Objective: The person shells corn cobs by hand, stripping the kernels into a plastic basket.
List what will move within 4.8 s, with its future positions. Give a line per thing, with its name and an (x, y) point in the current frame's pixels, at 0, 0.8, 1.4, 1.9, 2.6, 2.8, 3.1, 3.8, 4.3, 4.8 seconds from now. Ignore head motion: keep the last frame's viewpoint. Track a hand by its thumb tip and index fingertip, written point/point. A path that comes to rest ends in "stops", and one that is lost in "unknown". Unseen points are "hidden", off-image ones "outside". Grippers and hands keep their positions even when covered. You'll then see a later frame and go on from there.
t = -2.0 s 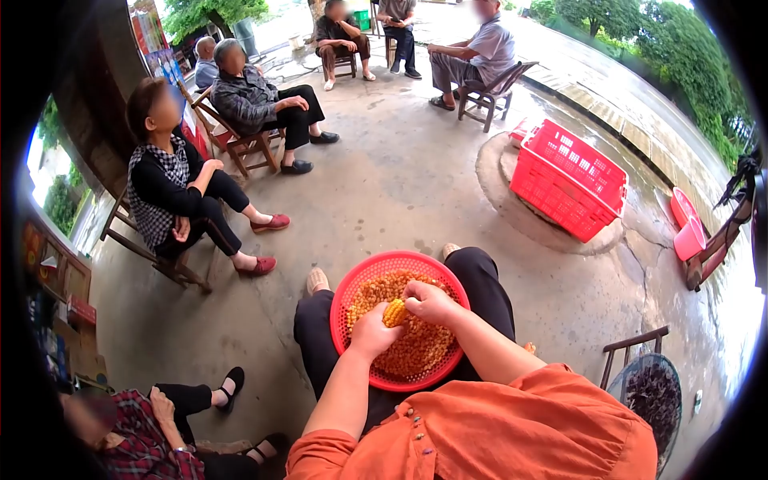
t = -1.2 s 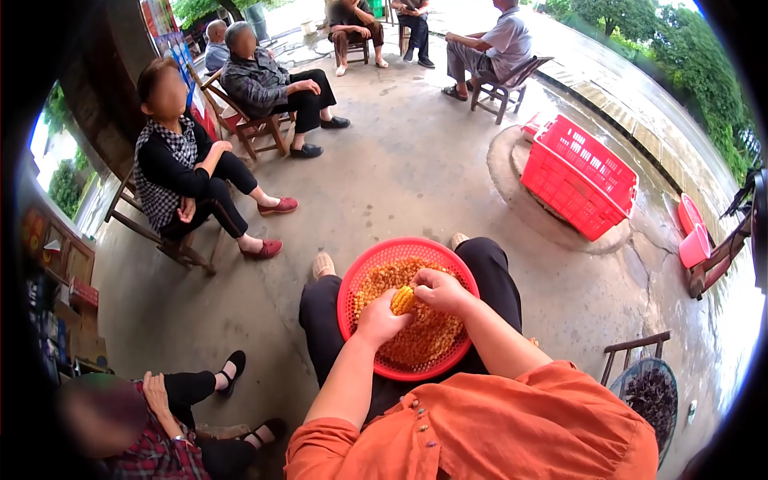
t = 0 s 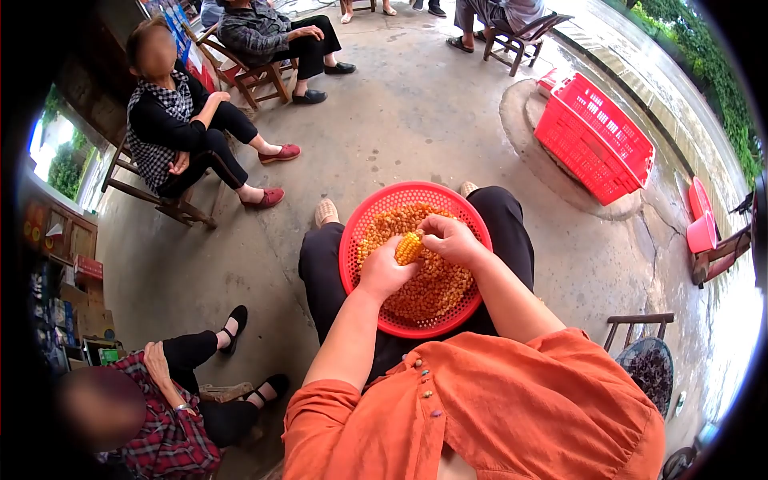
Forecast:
right hand: (422, 239)/(419, 232) (433, 240)/(421, 230) (424, 240)/(419, 235) (426, 244)/(421, 238) (424, 240)/(421, 236) (422, 241)/(421, 238) (429, 244)/(421, 238) (424, 238)/(415, 224) (430, 240)/(428, 237) (554, 201)/(555, 197)

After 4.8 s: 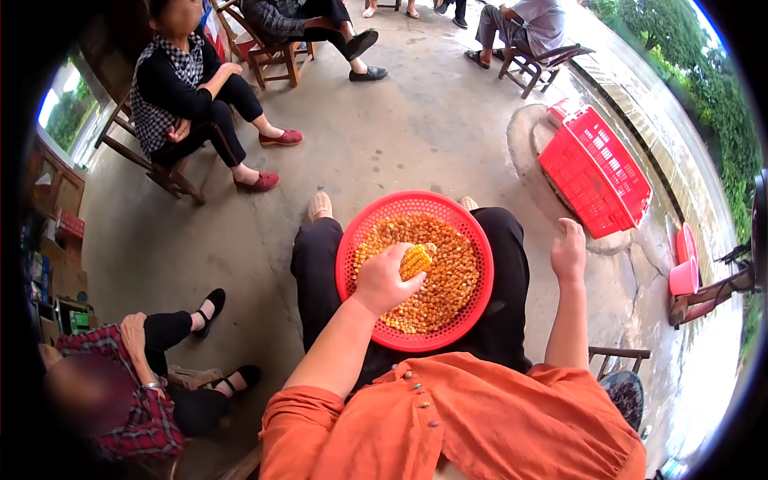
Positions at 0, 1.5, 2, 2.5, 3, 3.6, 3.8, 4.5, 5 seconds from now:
left hand: (424, 274)/(412, 249) (416, 267)/(411, 235) (415, 273)/(416, 243) (418, 272)/(416, 242) (417, 267)/(412, 236) (398, 247)/(396, 247) (392, 243)/(390, 247) (328, 172)/(327, 165) (406, 218)/(392, 231)
right hand: (558, 231)/(559, 228) (458, 234)/(448, 219) (437, 244)/(437, 241) (514, 171)/(518, 173) (417, 261)/(415, 243) (415, 249)/(414, 235) (416, 248)/(412, 236) (428, 228)/(407, 226) (431, 223)/(417, 218)

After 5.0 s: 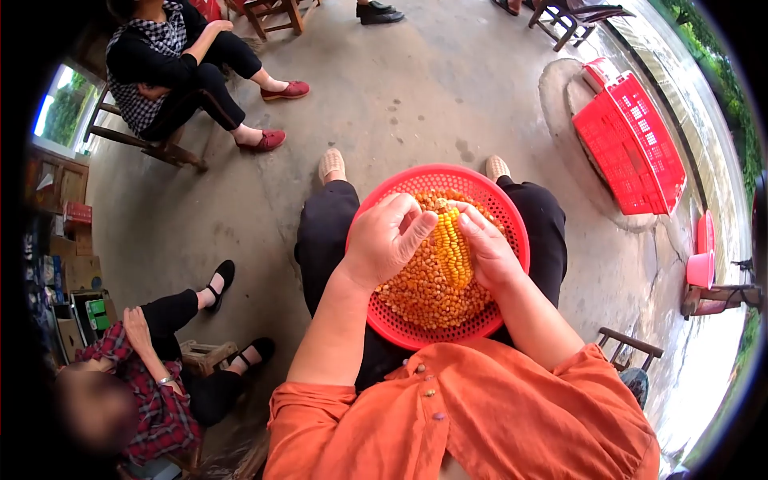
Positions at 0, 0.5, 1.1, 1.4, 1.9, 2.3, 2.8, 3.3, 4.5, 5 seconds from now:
yellow corn cob: (451, 247) (457, 244) (457, 244) (453, 245) (445, 245) (441, 242) (458, 236) (453, 238) (449, 231) (440, 236)
left hand: (433, 214)/(413, 225) (409, 209)/(408, 227) (449, 241)/(435, 236) (440, 243)/(433, 247) (411, 211)/(415, 231) (420, 226)/(415, 243) (389, 201)/(401, 193) (434, 239)/(427, 237) (429, 237)/(425, 238) (419, 236)/(414, 239)
right hand: (464, 214)/(446, 204) (469, 206)/(442, 204) (469, 209)/(446, 204) (464, 215)/(444, 206) (448, 251)/(439, 202) (436, 252)/(440, 199) (469, 224)/(446, 197) (464, 248)/(443, 200) (461, 230)/(438, 207) (439, 247)/(441, 203)

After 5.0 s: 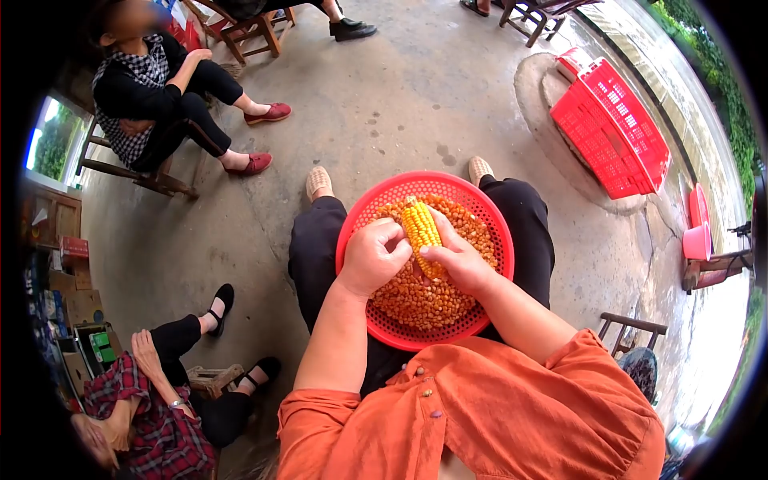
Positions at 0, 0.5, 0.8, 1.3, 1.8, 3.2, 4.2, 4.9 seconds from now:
yellow corn cob: (424, 239) (421, 241) (418, 233) (411, 223) (405, 220) (404, 225) (410, 236) (396, 248)
left hand: (403, 241)/(399, 245) (373, 218)/(377, 225) (388, 219)/(382, 185) (393, 224)/(388, 196) (382, 226)/(380, 190) (388, 239)/(387, 190) (402, 246)/(401, 204) (374, 228)/(400, 230)
right hand: (423, 250)/(422, 207) (422, 253)/(413, 212) (420, 256)/(418, 205) (431, 247)/(428, 209) (428, 250)/(426, 213) (417, 257)/(421, 221) (467, 209)/(472, 211) (435, 340)/(424, 292)

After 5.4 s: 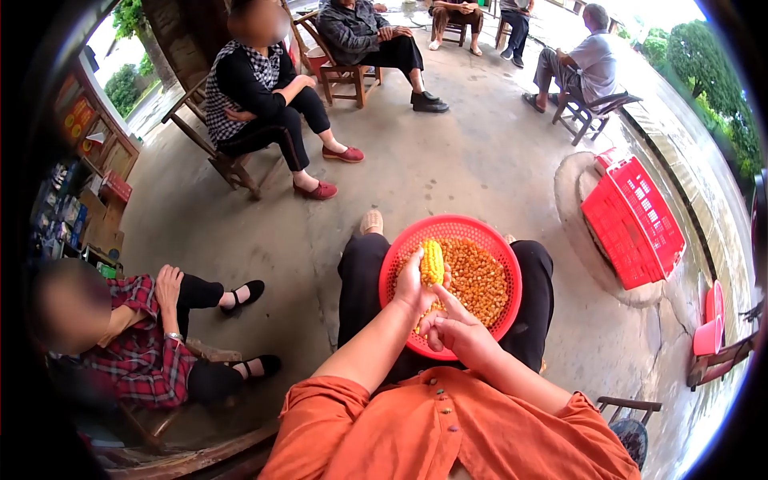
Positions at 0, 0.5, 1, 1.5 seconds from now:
left hand: (418, 249)/(438, 253) (417, 252)/(440, 280) (423, 253)/(428, 244) (423, 249)/(442, 248)
right hand: (437, 322)/(437, 285) (448, 260)/(433, 252) (450, 246)/(456, 235) (468, 237)/(448, 242)

